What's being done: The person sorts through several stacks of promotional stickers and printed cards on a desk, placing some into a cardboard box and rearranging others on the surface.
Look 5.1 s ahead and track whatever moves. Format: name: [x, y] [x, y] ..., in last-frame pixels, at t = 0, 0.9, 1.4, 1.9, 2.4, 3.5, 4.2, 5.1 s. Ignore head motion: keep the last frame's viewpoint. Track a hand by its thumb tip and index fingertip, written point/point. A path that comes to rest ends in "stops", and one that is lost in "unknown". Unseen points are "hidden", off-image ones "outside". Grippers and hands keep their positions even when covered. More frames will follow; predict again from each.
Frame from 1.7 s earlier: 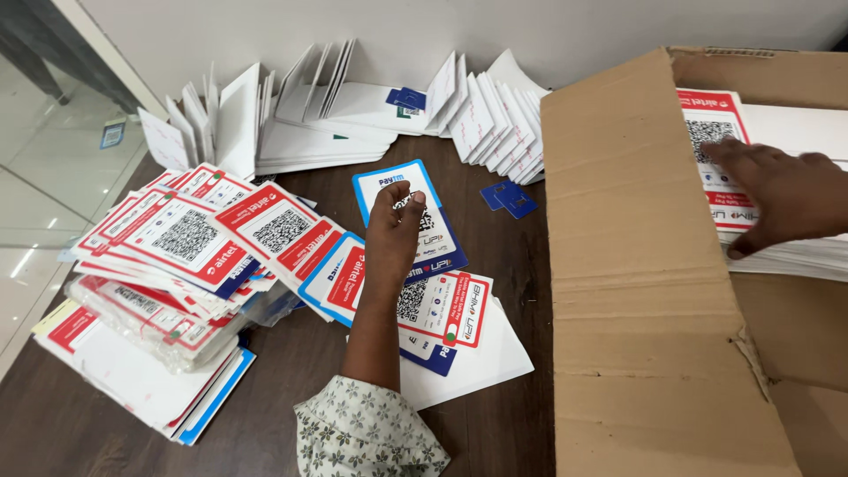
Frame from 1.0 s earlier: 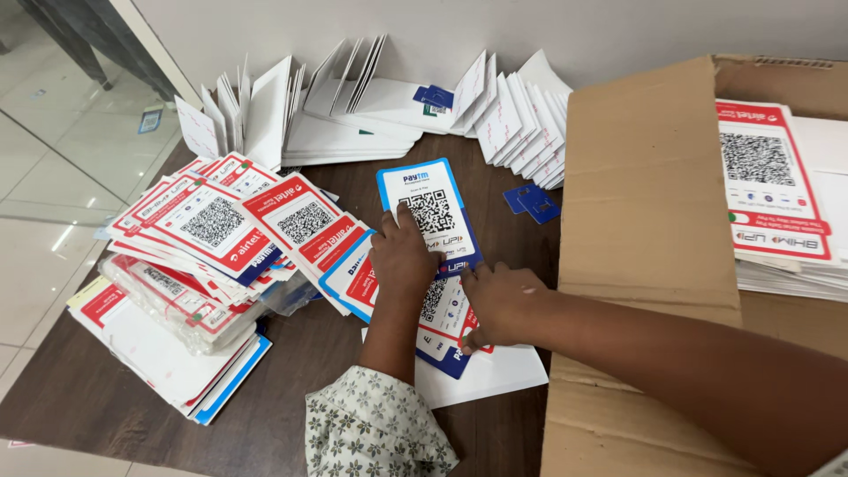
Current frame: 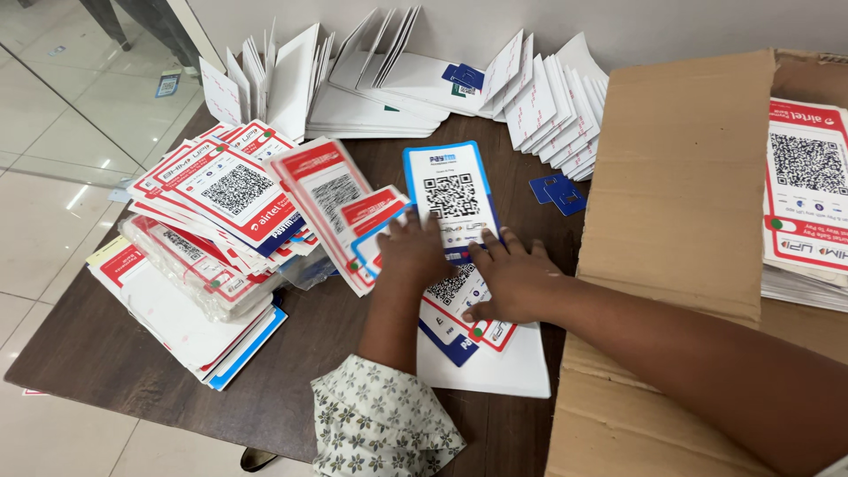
blue Paytm QR card stack: [452, 200] [474, 247] [481, 243] [518, 146] [488, 175] [835, 54] [816, 181] [823, 182]
red Airtel QR card stack: [461, 298] [461, 298] [461, 298] [461, 298] [461, 298] [461, 298] [461, 298] [454, 258]
red Airtel QR card stack: [329, 199] [382, 179] stops
left hand: [460, 278]/[429, 213] [437, 259]/[389, 205] [453, 236]/[414, 198] [454, 170]/[429, 146] [465, 182]/[456, 170] [422, 152]/[436, 143] [417, 150]/[430, 145] [450, 227]/[405, 202]
right hand: [467, 318]/[476, 243] [513, 352]/[527, 312] [501, 324]/[517, 306] [510, 193]/[514, 162] [505, 203]/[503, 164] outside [839, 204]/outside [472, 296]/[484, 278]

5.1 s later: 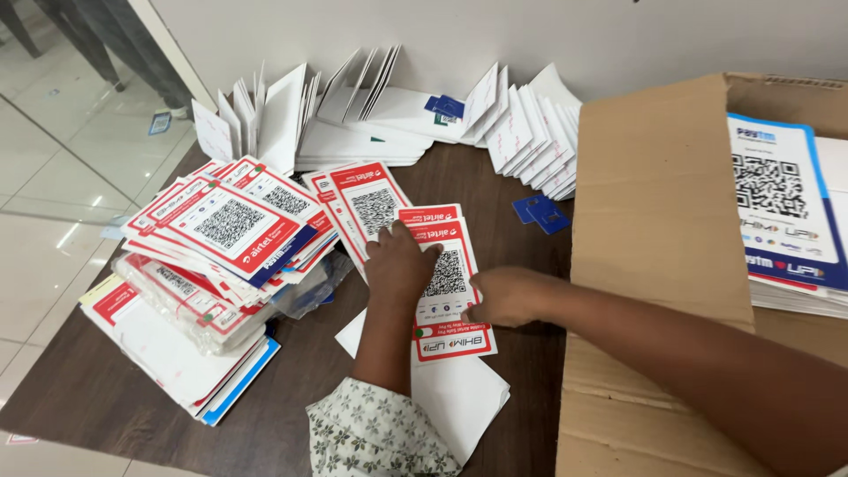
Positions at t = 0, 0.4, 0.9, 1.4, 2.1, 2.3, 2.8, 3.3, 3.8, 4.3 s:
red Airtel QR card stack: [445, 281] [446, 263] [467, 190] [469, 189] [823, 169] [790, 203] [789, 210] stops
red Airtel QR card stack: [366, 207] [366, 207] [366, 207] [366, 207] [366, 207] [366, 207] [366, 207] [387, 223] [423, 203] [468, 203]
left hand: [441, 250]/[396, 227] [440, 251]/[398, 232] [446, 199]/[442, 185] [452, 207]/[452, 196] [429, 185]/[435, 180] [427, 183]/[433, 179] [416, 186]/[421, 182] [410, 236]/[353, 208] [419, 223]/[364, 185] [452, 207]/[445, 187]
right hand: [465, 318]/[476, 299] [469, 316]/[479, 265] [479, 220]/[479, 192] [500, 211]/[488, 200] outside [818, 211]/[837, 186] [747, 158]/[761, 133] [457, 282]/[459, 258] [457, 254]/[482, 204] [484, 216]/[484, 183]

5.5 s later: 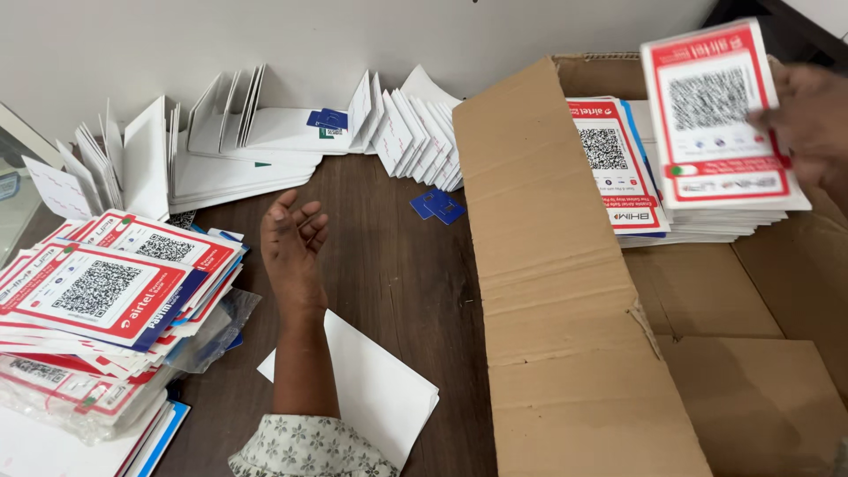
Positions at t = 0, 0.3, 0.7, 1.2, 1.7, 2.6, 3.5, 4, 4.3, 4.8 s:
red Airtel QR card stack: [713, 117] [667, 137] [613, 144] [600, 167] stops
loose pile of mixed QR cards: [103, 291] [103, 291] [103, 291] [103, 291] [103, 291] [95, 308] [304, 256] [305, 253] [301, 261] [301, 261]
red Airtel card bunch with blue-edged card: hidden hidden hidden hidden hidden hidden hidden hidden [328, 240] [363, 230]
left hand: [276, 208]/[296, 195] [279, 203]/[298, 193] [279, 208]/[299, 196] [278, 211]/[293, 199] [225, 244]/[216, 254] [191, 288]/[222, 269] [384, 258]/[415, 260] [361, 236]/[329, 234] [380, 260]/[325, 239] [395, 252]/[372, 222]
right hand: [726, 110]/[730, 94] [699, 135]/[696, 119] [630, 151]/[638, 144] [527, 143]/[526, 90] [379, 321]/[331, 292] [368, 321]/[335, 282] [376, 215]/[398, 190] [370, 256]/[379, 236] [383, 274]/[387, 233] [393, 229]/[397, 214]

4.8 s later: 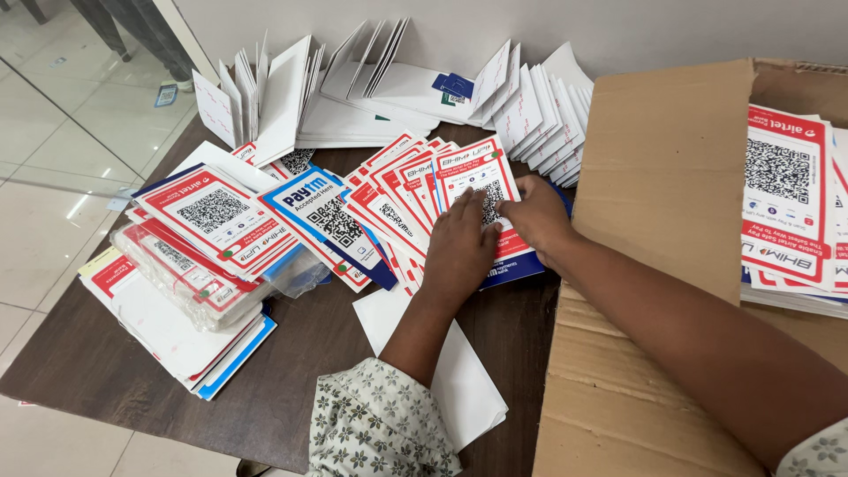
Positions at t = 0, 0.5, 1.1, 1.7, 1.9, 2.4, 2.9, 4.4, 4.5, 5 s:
red Airtel card bunch with blue-edged card: [477, 196] [509, 139] [483, 144] [778, 65] outside outside outside stops
red Airtel QR card bunch: hidden hidden hidden [475, 214] [475, 214] [475, 214] [475, 214] [494, 165] [513, 119] [482, 159]
left hand: [496, 227]/[480, 191] [471, 190]/[437, 144] [455, 186]/[452, 172] [453, 180]/[470, 167] [446, 177]/[466, 165] [436, 176]/[456, 167] [445, 204]/[409, 190] [431, 168]/[410, 153] [440, 170]/[408, 146] [452, 184]/[449, 170]
right hand: [498, 204]/[504, 190] [514, 173]/[516, 134] [493, 199]/[499, 169] [828, 41]/[830, 24] outside outside [652, 192]/[655, 158] [505, 173]/[496, 158] [522, 152]/[516, 128] [499, 185]/[487, 159]

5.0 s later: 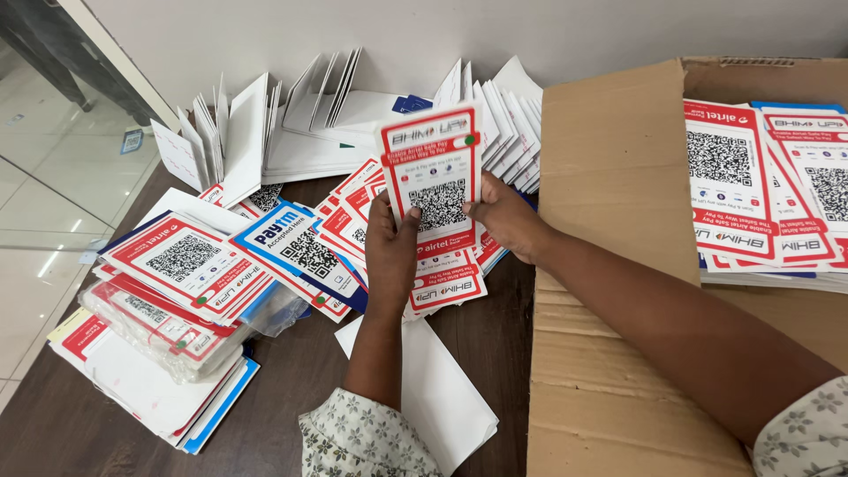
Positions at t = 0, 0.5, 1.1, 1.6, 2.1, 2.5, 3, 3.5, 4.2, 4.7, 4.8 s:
red Airtel QR card bunch: [436, 186] [459, 133] outside [788, 181] [788, 181] [788, 181] [788, 181] [788, 181] [788, 181] hidden hidden
red Airtel QR card bunch: [444, 281] [444, 281] [444, 281] [444, 281] [426, 243] [439, 244] [424, 197] [426, 189] [546, 95] outside [847, 175]
left hand: [416, 209]/[412, 195] [390, 199]/[403, 187] [378, 197]/[393, 183] [387, 196]/[384, 190] [447, 250]/[393, 221] [466, 257]/[424, 213] [415, 212]/[363, 184] [418, 212]/[374, 168] [418, 205]/[403, 172] [402, 202]/[394, 175] [403, 202]/[393, 176]
right hand: [463, 204]/[449, 180] [490, 173]/[479, 153] outside [670, 160]/[677, 108] [450, 251]/[469, 214] [459, 234]/[460, 222] [468, 200]/[458, 183] [463, 195]/[458, 172] [579, 107]/[584, 78] outside outside

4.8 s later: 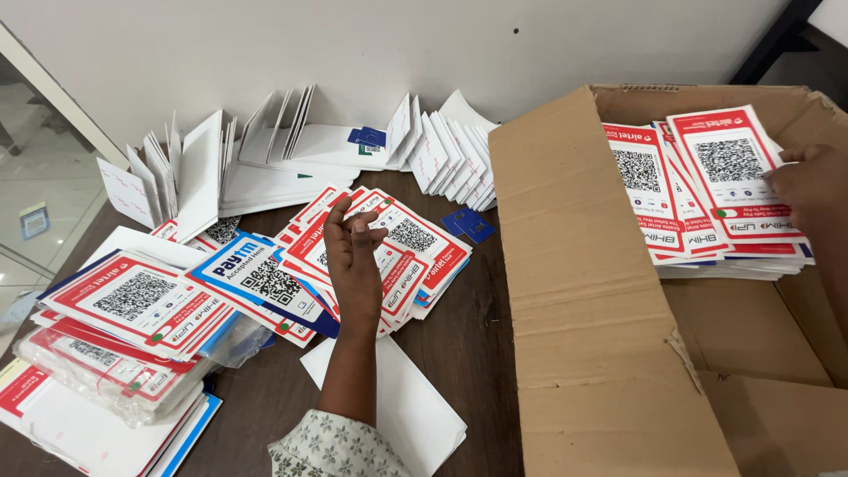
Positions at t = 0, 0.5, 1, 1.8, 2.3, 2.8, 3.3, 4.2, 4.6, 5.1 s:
red Airtel QR card bunch: [733, 172] [654, 175] stops
red Airtel QR card bunch: hidden [378, 256] [380, 252] [404, 260] [390, 220] [385, 213] [380, 214] [383, 200] [384, 221] [388, 204]
left hand: [360, 222]/[349, 199] [376, 244]/[336, 227] [424, 272]/[382, 241] [408, 249]/[371, 223] [372, 232]/[343, 210] [361, 232]/[340, 208] [363, 233]/[344, 212] [348, 231]/[351, 213] [376, 238]/[369, 223] [387, 238]/[379, 219]
right hand: [769, 177]/[784, 162] [484, 207]/[483, 155] [418, 267]/[428, 235] [418, 243]/[421, 234] [417, 215]/[417, 207] [406, 217]/[397, 190] [404, 229]/[395, 217] [414, 206]/[409, 189] [410, 217]/[407, 196] [417, 219]/[402, 201]

